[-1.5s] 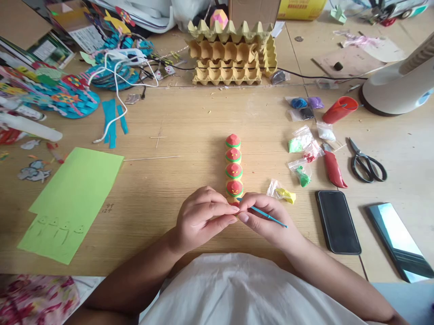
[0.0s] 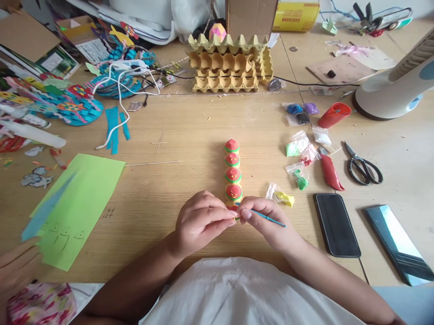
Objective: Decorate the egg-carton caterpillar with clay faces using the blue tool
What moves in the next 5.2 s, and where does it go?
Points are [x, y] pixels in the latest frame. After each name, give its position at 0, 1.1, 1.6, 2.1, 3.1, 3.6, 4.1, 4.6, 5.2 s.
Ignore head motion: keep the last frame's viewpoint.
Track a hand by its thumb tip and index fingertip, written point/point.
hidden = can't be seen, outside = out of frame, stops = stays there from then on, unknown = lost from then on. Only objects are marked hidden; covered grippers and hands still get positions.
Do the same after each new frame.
blue sculpting tool: [260, 215] [263, 219] [264, 227] [264, 226] [252, 185] [251, 186] [249, 185] [250, 185] [251, 178]
tiny yellow clay strip: [237, 218] [235, 216] [236, 217] [236, 217] [233, 180] stops
left hand: [234, 214]/[237, 213] [229, 210]/[233, 211] [232, 212]/[237, 212] [233, 214]/[238, 211] [226, 176]/[232, 163] [230, 175]/[234, 162] [232, 175]/[236, 162] [232, 174]/[237, 164] [228, 175]/[234, 163]
right hand: [242, 208]/[239, 219] [239, 217]/[238, 214] [240, 216]/[239, 215] [241, 215]/[239, 216] [239, 177]/[238, 179] [238, 178]/[236, 178] [238, 177]/[237, 179] [238, 178]/[237, 179] [237, 178]/[239, 162]

